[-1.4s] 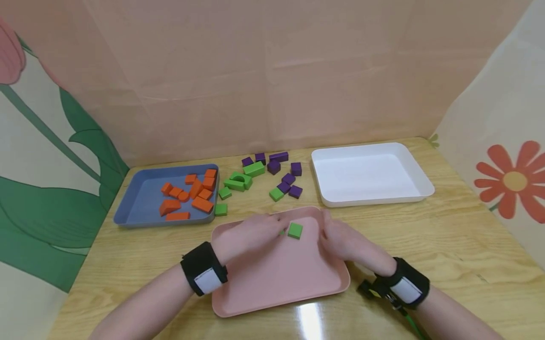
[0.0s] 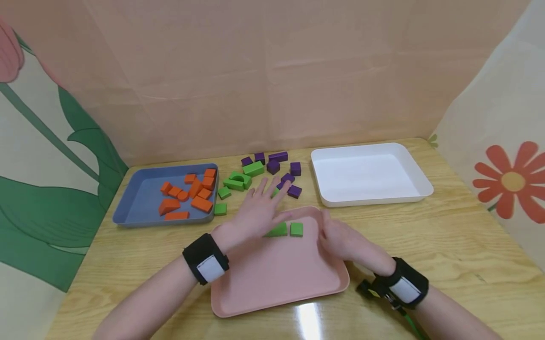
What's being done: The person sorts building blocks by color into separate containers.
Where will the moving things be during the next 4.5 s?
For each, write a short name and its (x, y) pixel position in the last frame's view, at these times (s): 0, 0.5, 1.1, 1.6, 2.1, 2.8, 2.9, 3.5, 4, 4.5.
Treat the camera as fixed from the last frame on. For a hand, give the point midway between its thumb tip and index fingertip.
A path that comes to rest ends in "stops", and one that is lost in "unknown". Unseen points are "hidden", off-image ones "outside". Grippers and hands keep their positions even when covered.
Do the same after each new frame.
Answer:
left hand: (305, 197) (296, 183) (294, 188) (294, 193) (292, 196) (276, 232) (273, 233) (278, 232) (282, 238) (292, 230)

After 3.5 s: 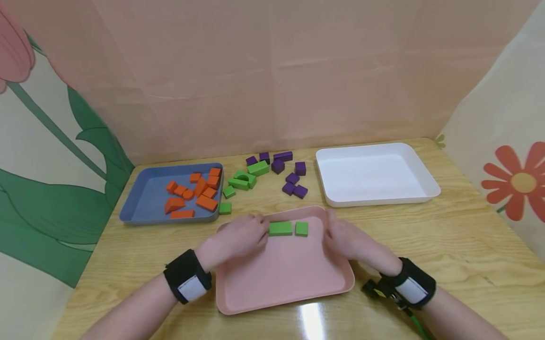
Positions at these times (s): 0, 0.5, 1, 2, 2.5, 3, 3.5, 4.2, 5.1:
green square block: (225, 208) (225, 208) (225, 208) (226, 209) (227, 209) (229, 210) hidden hidden (247, 240)
left hand: (282, 231) (286, 237) (297, 229) (258, 200) (250, 207) (250, 211) (254, 211) (264, 235) (273, 238)

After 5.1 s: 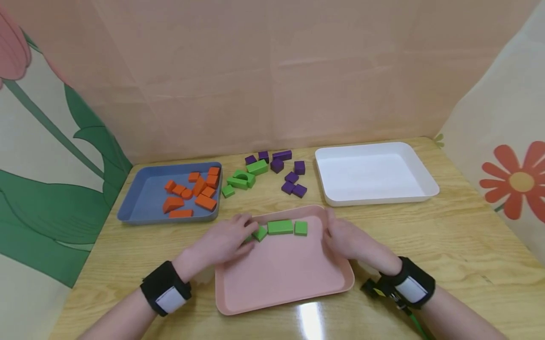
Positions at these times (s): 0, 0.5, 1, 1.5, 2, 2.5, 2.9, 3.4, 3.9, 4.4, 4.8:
green square block: (227, 191) (227, 191) (230, 192) (232, 194) (235, 195) (242, 201) (250, 211) (254, 232) (253, 247) (248, 252) (247, 252)
left hand: (272, 238) (274, 217) (258, 195) (252, 191) (249, 196) (259, 202) (270, 215) (277, 230) (275, 247) (276, 251) (274, 230)

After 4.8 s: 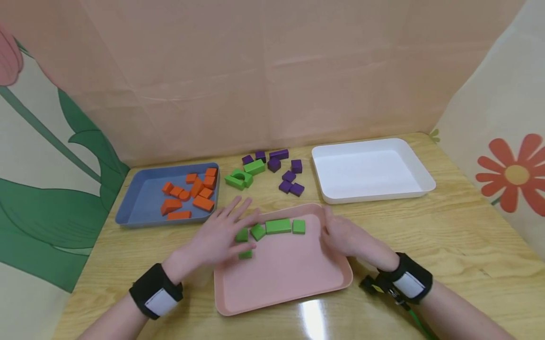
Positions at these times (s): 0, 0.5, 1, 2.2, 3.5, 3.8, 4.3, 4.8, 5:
flat green rectangular block: (235, 182) (235, 182) hidden (241, 189) (270, 240) (273, 243) (269, 249) stops
left hand: (272, 229) (267, 208) (261, 190) (257, 191) (293, 241) (295, 244) (301, 231) (292, 212) (288, 203)

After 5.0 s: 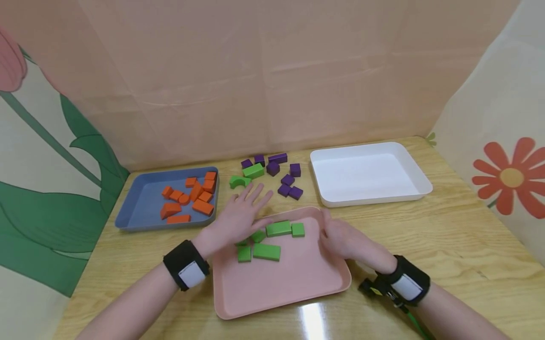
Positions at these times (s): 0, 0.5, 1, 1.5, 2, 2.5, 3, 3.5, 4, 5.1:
green arch block: (241, 180) (241, 180) (246, 182) (247, 184) (266, 218) (285, 239) (290, 252) (294, 239) stops
left hand: (286, 206) (270, 182) (262, 176) (265, 182) (283, 216) (303, 239) (313, 252) (311, 235) unknown

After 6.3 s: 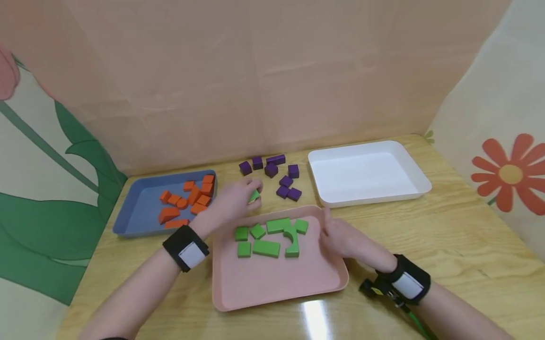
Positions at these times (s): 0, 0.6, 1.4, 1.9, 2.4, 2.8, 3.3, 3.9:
thick green rectangular block: (253, 196) (239, 229) (248, 249) (253, 259) stops
left hand: (274, 197) (264, 231) (272, 250) (275, 261) (283, 257) (283, 239) (276, 229) unknown
right hand: (336, 218) (336, 217) (336, 217) (336, 215) (336, 216) (336, 216) (332, 210) (333, 202)

